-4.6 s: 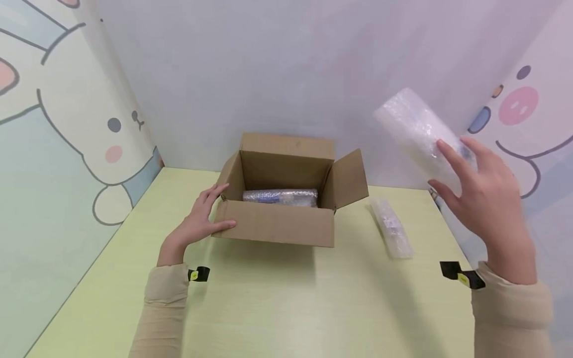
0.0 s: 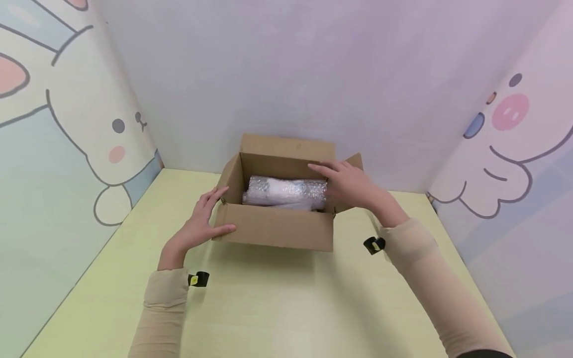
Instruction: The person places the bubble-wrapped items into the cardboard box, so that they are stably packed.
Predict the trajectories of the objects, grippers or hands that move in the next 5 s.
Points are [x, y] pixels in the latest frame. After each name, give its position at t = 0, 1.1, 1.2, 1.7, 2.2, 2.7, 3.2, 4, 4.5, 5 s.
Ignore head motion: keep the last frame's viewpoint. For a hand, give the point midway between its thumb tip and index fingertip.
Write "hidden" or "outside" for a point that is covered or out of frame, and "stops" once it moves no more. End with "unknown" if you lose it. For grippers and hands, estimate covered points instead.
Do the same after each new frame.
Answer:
slim bubble-wrapped package: [390, 229] [390, 229] [390, 229] [389, 229] [388, 228] [398, 219] [419, 190] [397, 162] [352, 159] [306, 165]
right hand: [319, 180] [394, 207] [394, 213] [389, 225] [387, 229] [402, 222] [421, 196] [406, 171] [364, 166] [316, 174]

